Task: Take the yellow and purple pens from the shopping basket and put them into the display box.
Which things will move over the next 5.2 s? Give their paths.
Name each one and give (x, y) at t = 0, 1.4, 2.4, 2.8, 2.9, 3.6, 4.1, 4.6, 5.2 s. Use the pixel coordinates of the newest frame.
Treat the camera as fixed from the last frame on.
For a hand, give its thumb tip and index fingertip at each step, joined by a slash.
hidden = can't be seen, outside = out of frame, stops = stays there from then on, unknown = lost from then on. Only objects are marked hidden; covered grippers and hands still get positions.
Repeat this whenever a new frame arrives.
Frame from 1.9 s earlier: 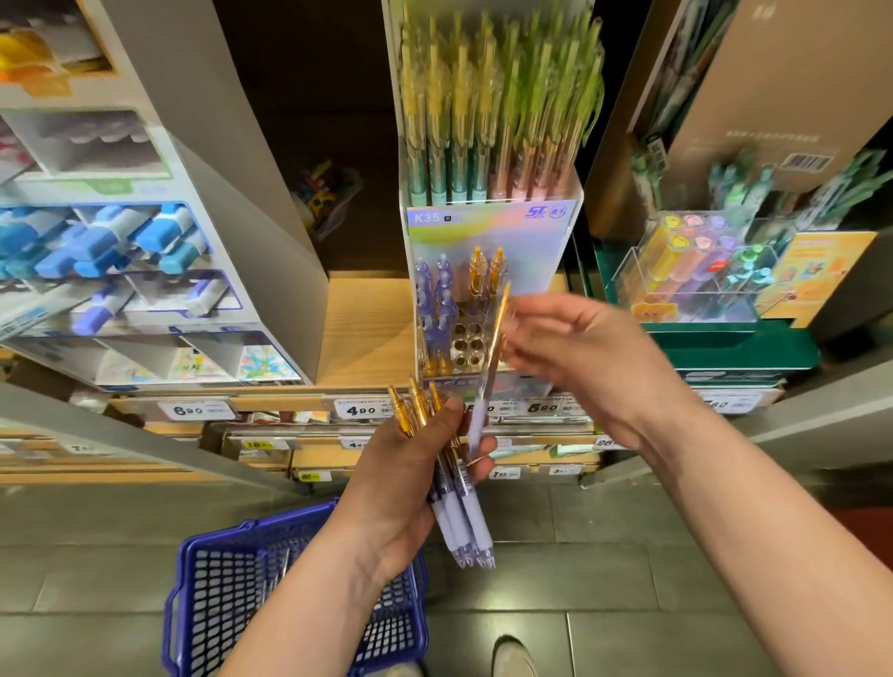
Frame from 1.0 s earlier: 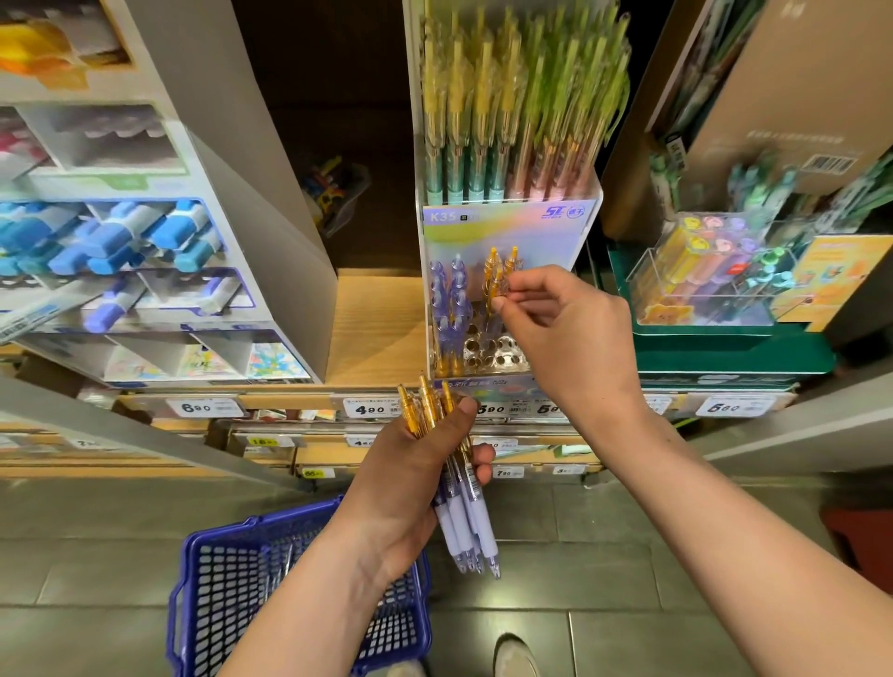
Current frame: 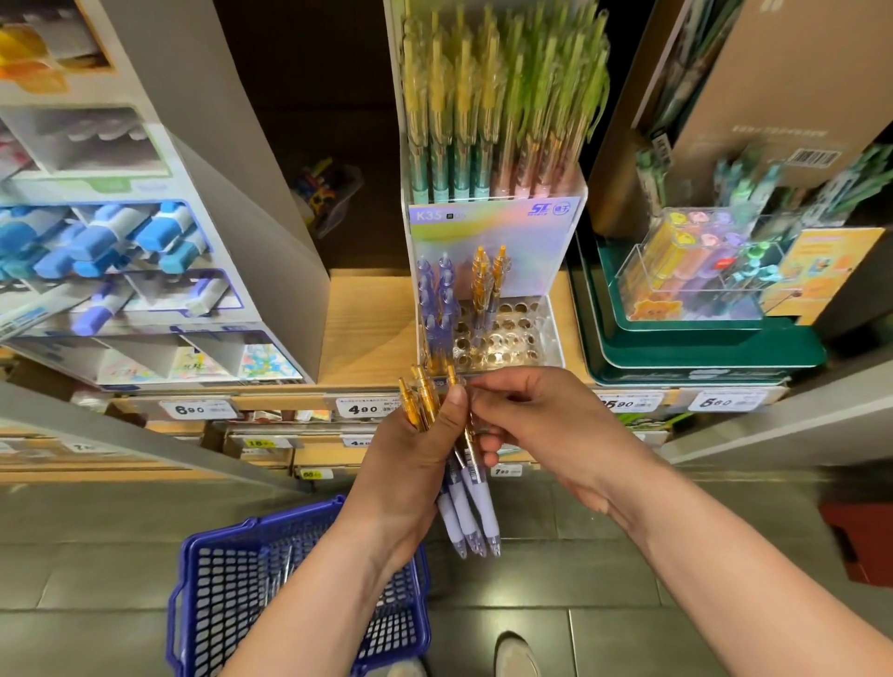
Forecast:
bunch of yellow and purple pens: (453, 463) (445, 479) (446, 484) (452, 489) (455, 490) (450, 491) (446, 491) (441, 499) (465, 500)
yellow and purple pen: (473, 458) (499, 299) (500, 302) hidden hidden hidden hidden hidden hidden
yellow and purple pen: hidden hidden (465, 429) (519, 272) (505, 286) (497, 299) hidden hidden hidden
yellow and purple pen: hidden hidden hidden hidden hidden (461, 469) (468, 431) (538, 317) (503, 314)
left hand: (460, 384)/(487, 397) (467, 407)/(470, 407) (450, 386)/(487, 421) (449, 393)/(474, 426) (456, 398)/(480, 429) (464, 420)/(486, 418) (454, 414)/(482, 413) (453, 427)/(471, 423) (481, 445)/(478, 418)
right hand: (465, 391)/(452, 390) (512, 285)/(513, 277) (475, 360)/(467, 372) (542, 253)/(542, 248) (527, 263)/(528, 255) (474, 364)/(479, 371) (466, 365)/(454, 381) (559, 283)/(551, 277) (518, 304)/(515, 292)

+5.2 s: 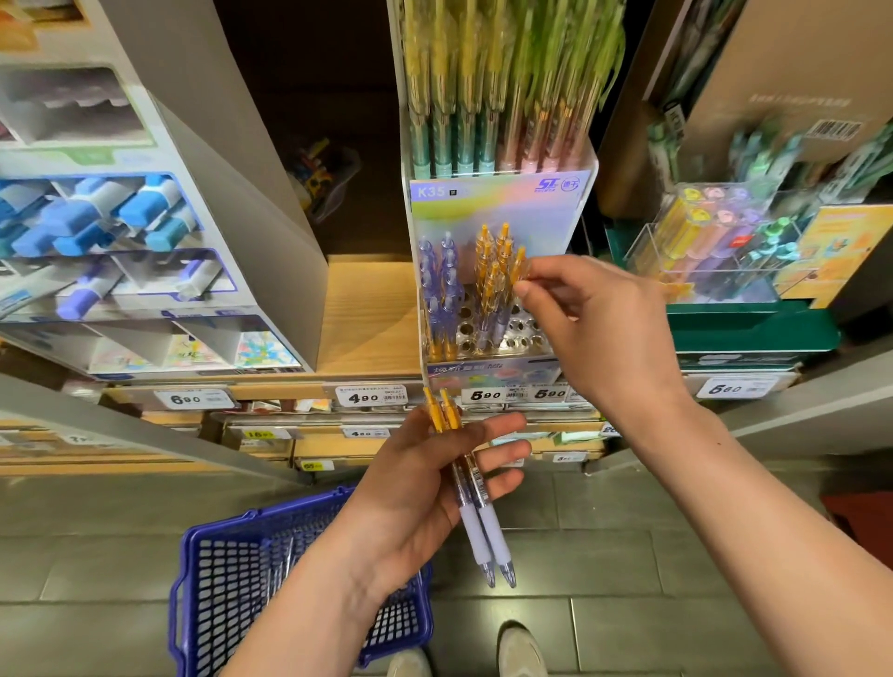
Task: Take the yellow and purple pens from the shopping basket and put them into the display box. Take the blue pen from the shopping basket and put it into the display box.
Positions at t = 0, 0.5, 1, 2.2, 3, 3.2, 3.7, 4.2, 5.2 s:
bunch of yellow and purple pens: (470, 489) (455, 470) (456, 468) hidden hidden hidden hidden hidden hidden
yellow and purple pen: (479, 487) (466, 461) (474, 450) (493, 314) (493, 315) hidden hidden hidden hidden
yellow and purple pen: hidden hidden hidden (462, 462) (530, 325) (562, 269) (511, 316) (512, 316) hidden
left hand: (486, 432)/(482, 405) (463, 398)/(476, 389) (472, 391)/(489, 376) (473, 414)/(491, 392) (472, 375)/(491, 385) (466, 374)/(490, 391) (474, 383)/(493, 392) (453, 402)/(466, 401) outside
right hand: (524, 285)/(521, 273) (510, 311)/(514, 309) (477, 384)/(471, 377) (495, 323)/(500, 316) (554, 292)/(550, 287) (579, 254)/(584, 248) (519, 319)/(522, 306) (522, 355)/(521, 350) outside

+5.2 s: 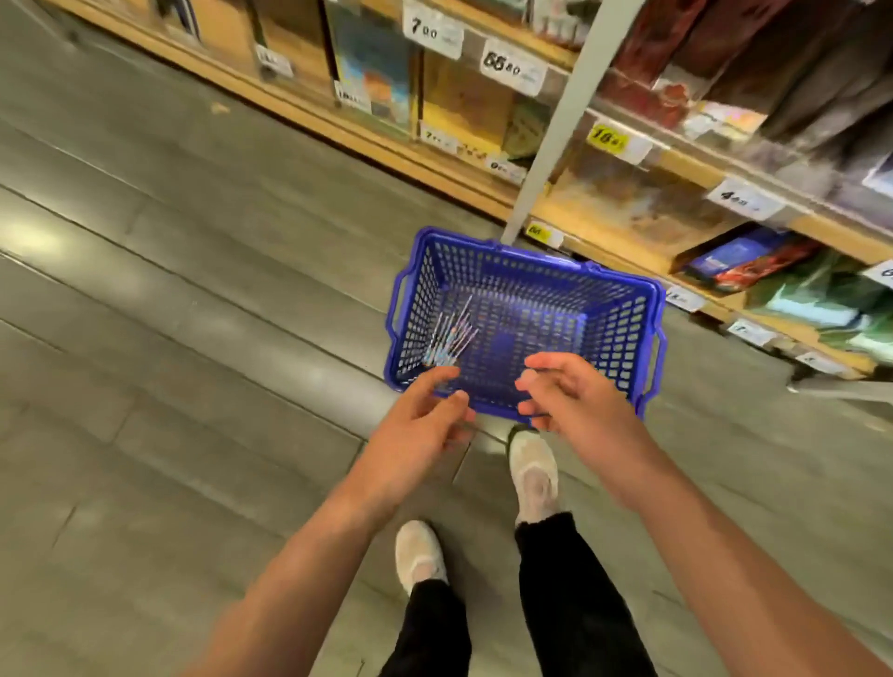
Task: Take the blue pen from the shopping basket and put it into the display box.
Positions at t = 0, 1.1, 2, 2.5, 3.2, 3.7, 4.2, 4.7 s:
bunch of blue pens: (449, 336) (449, 336) (449, 336) (444, 338) (445, 313) (440, 305) (434, 303) (452, 305)
left hand: (461, 391)/(466, 372) (445, 306)/(451, 310) (444, 308)/(453, 320) (460, 328)/(459, 326) (455, 304)/(459, 314) (457, 306)/(457, 318) (447, 304)/(455, 314) (465, 306)/(475, 315)
right hand: (522, 375)/(521, 366) (449, 333)/(464, 322) (453, 335)/(456, 323) (461, 314)/(459, 311) (457, 331)/(465, 334) (454, 309)/(473, 307) (456, 309)/(458, 304) (466, 302)/(461, 294)

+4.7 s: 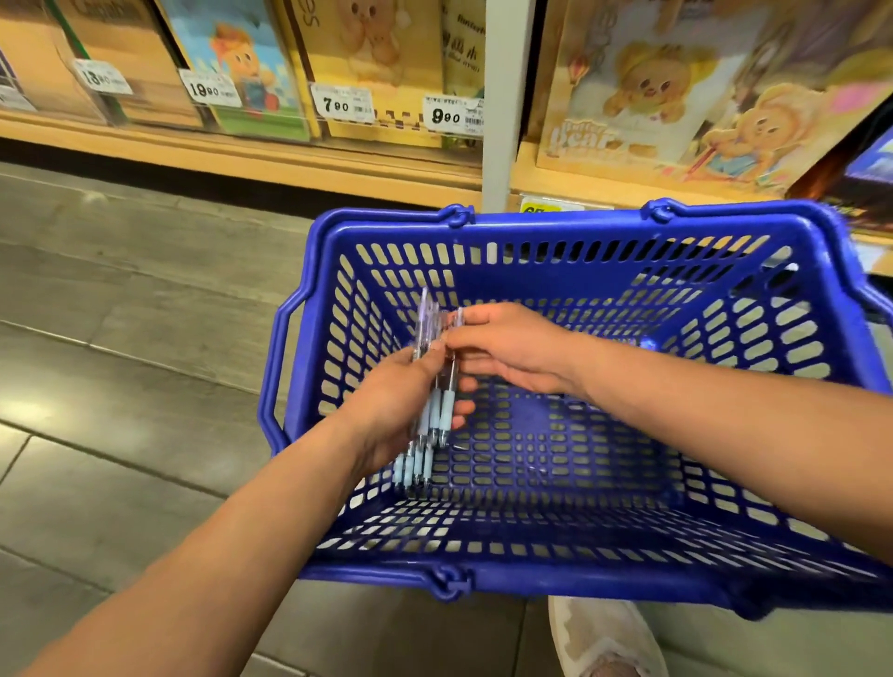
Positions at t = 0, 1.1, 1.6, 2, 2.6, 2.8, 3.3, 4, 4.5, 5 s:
bunch of blue pens: (427, 366) (368, 338) (367, 338) (358, 343) (354, 350) (356, 349) (403, 368) (367, 353) stops
left hand: (439, 346)/(464, 362) (397, 312)/(391, 332) (396, 313)/(390, 328) (385, 317)/(379, 332) (376, 318)/(374, 332) (374, 322)/(380, 333) (425, 347)/(446, 362) (405, 351)/(398, 360) (396, 348)/(386, 359) (398, 345)/(388, 363)
right hand: (443, 343)/(433, 334) (410, 405)/(420, 389) (409, 404)/(422, 391) (406, 404)/(416, 390) (407, 409)/(410, 398) (418, 384)/(421, 382) (431, 329)/(432, 322) (442, 394)/(439, 385) unknown

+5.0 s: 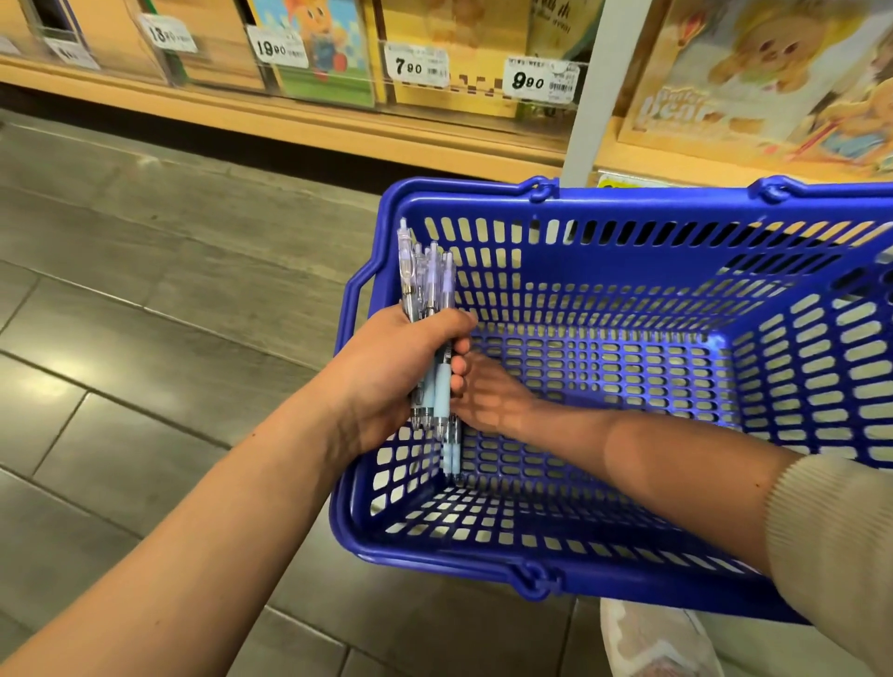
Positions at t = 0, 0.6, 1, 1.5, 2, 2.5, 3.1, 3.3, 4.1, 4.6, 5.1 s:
bunch of blue pens: (428, 332) (432, 333) (449, 324) (695, 339) hidden hidden hidden hidden hidden hidden hidden
left hand: (479, 322)/(469, 340) (480, 324)/(473, 336) (496, 320)/(497, 335) (882, 275)/outside unknown
right hand: (450, 374)/(433, 379) (448, 431)/(457, 405) (457, 392)/(463, 389) outside unknown

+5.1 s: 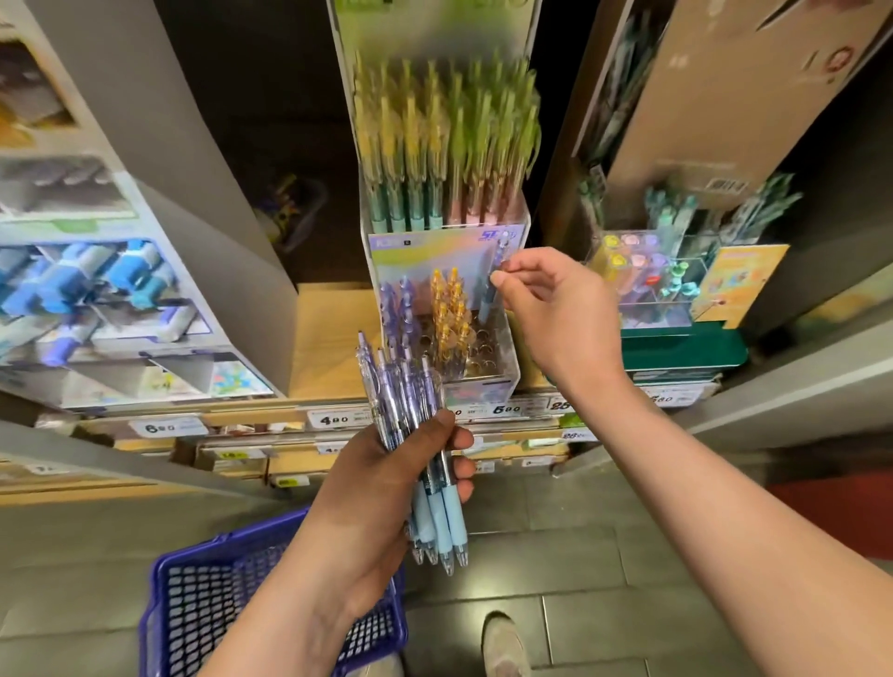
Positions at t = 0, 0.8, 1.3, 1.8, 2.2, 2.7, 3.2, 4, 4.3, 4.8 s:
blue pen with clear purple top: (493, 279) (485, 298) (485, 298) (485, 298) (485, 298) (485, 298) (485, 298) (485, 298) (485, 298) hidden
blue pen with clear purple top: hidden (445, 445) (476, 380) (522, 272) (502, 290) (504, 298) (504, 298) (504, 298) hidden hidden
blue pen with clear purple top: hidden hidden hidden hidden hidden hidden (450, 453) (508, 333) (518, 286) (488, 309)
left hand: (451, 418)/(461, 426) (455, 411)/(471, 418) (468, 401)/(487, 404) (459, 414)/(464, 419) (457, 414)/(463, 418) (472, 422)/(467, 438) (488, 436)/(483, 439) (483, 441)/(479, 442) (463, 444)/(473, 427) (462, 436)/(455, 420)
right hand: (499, 275)/(501, 269) (459, 386)/(453, 391) (492, 341)/(481, 350) (537, 256)/(542, 255) (512, 275)/(517, 273) (500, 309)/(514, 322) (452, 398)/(455, 407) (533, 310)/(536, 305) (526, 281)/(537, 273) (488, 305)/(495, 302)

